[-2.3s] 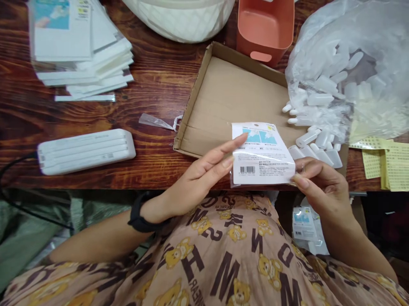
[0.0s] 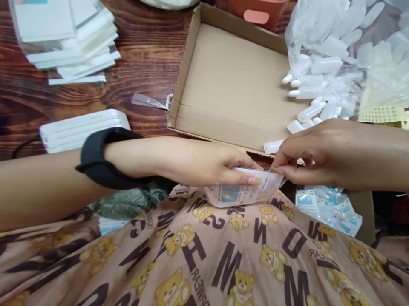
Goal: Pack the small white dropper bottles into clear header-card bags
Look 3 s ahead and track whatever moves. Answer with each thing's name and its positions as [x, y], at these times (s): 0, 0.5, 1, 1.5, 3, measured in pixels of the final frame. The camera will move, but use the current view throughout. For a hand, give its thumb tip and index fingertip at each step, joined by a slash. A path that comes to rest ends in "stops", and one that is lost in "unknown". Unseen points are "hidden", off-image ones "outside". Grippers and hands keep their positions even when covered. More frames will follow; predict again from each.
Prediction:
clear header-card bag with printed label: [246, 188] [247, 186] [247, 188] [248, 185] [311, 198]
left hand: [263, 184]/[269, 189] [255, 179]/[269, 182] [255, 178]/[270, 185] [254, 175]/[268, 185] [276, 178]/[280, 175]
right hand: [276, 168]/[295, 161] [278, 170]/[270, 163] [268, 171]/[274, 167] [267, 164]/[272, 168] [365, 203]/[361, 201]

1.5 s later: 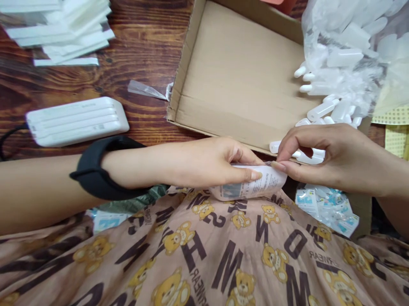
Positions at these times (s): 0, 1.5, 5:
clear header-card bag with printed label: [249, 183] [318, 198] [318, 198]
left hand: [261, 178]/[275, 189] [283, 182]/[286, 177] [312, 104]/[298, 103]
right hand: [276, 166]/[281, 170] [369, 208]/[364, 205] [373, 14]/[376, 10]

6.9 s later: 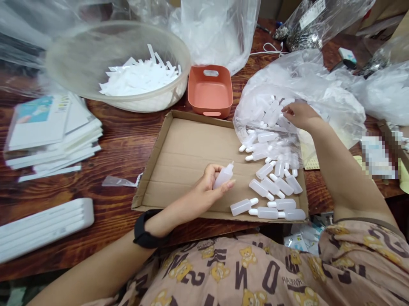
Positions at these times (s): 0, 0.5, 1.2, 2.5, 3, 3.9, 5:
small translucent dropper bottle: [224, 177] [228, 185] [229, 194] [232, 211] [232, 213] [233, 209] [197, 71]
small white bottle cap: hidden hidden [261, 178] [252, 206] [252, 211] [245, 206] [200, 70]
left hand: [234, 180]/[226, 175] [233, 188]/[235, 181] [236, 197]/[238, 190] [227, 221]/[232, 206] [230, 225]/[235, 211] [227, 222]/[232, 207] [211, 77]/[205, 56]
right hand: [286, 114]/[281, 113] [282, 111]/[278, 105] [252, 183]/[245, 168] [241, 218]/[235, 201] [240, 221]/[246, 218] [239, 212]/[248, 224] [239, 177]/[232, 177]

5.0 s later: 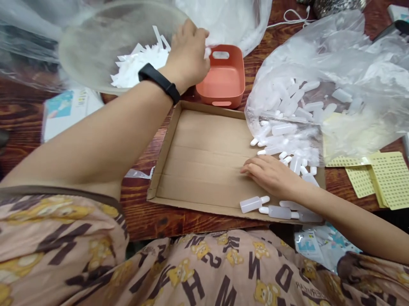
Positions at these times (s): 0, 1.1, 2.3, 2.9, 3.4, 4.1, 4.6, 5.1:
small translucent dropper bottle: [206, 53] [236, 90] stops
small translucent dropper bottle: hidden [278, 122] [264, 173] [256, 169] [254, 168] [257, 177] [266, 192] [264, 197]
small white bottle cap: [209, 51] [238, 83] stops
small white bottle cap: hidden hidden hidden hidden hidden [291, 173] [282, 191] [280, 198]
left hand: [220, 60]/[214, 33] [290, 106]/[290, 116] [269, 179]/[264, 167] [265, 175]/[259, 169] [265, 172]/[261, 164] [271, 183]/[268, 170] [267, 202]/[274, 187] [266, 206]/[272, 191]
right hand: [249, 173]/[243, 173] [290, 166]/[283, 167] [294, 146]/[288, 143] [302, 110]/[297, 110] [289, 110]/[284, 110] [292, 174]/[287, 163] [283, 190]/[275, 182] [281, 198]/[278, 202]

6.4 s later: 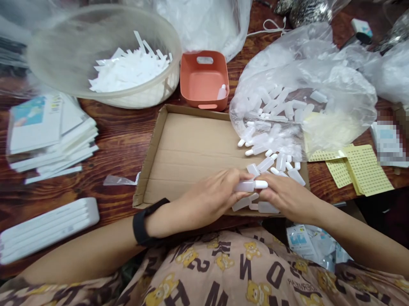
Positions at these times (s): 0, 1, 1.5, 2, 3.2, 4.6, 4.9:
small translucent dropper bottle: [246, 185] [206, 52] [204, 78] stops
small translucent dropper bottle: hidden hidden hidden [265, 134] [255, 177] [239, 156] [244, 163]
small white bottle cap: [261, 184] [223, 106] [206, 70] stops
left hand: [251, 194]/[260, 184] [252, 62]/[258, 71] [290, 108]/[294, 109] [280, 132]/[275, 131] [259, 184]/[264, 171] [246, 159]/[249, 149] [249, 167]/[252, 155]
right hand: [262, 176]/[274, 204] [302, 91]/[299, 94] unknown

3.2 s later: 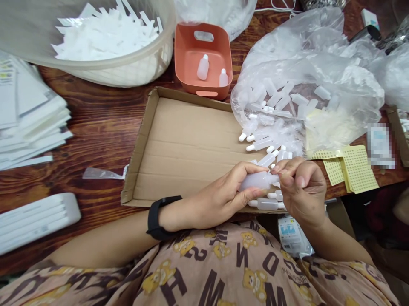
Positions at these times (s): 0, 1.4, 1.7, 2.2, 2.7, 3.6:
small translucent dropper bottle: [257, 181] [239, 157] [244, 165] [253, 179] [252, 189] [257, 194]
small white bottle cap: hidden hidden [271, 159] [272, 177] [269, 187] [265, 188]
left hand: [263, 190]/[267, 175] [248, 162]/[250, 150] [252, 170]/[253, 157] [256, 192]/[262, 175] [256, 204]/[262, 186] [251, 205]/[266, 189]
right hand: [278, 178]/[289, 190] [283, 108]/[279, 102] [271, 167]/[268, 159] [273, 189]/[268, 176] [267, 198]/[261, 195] [270, 192]/[270, 204]

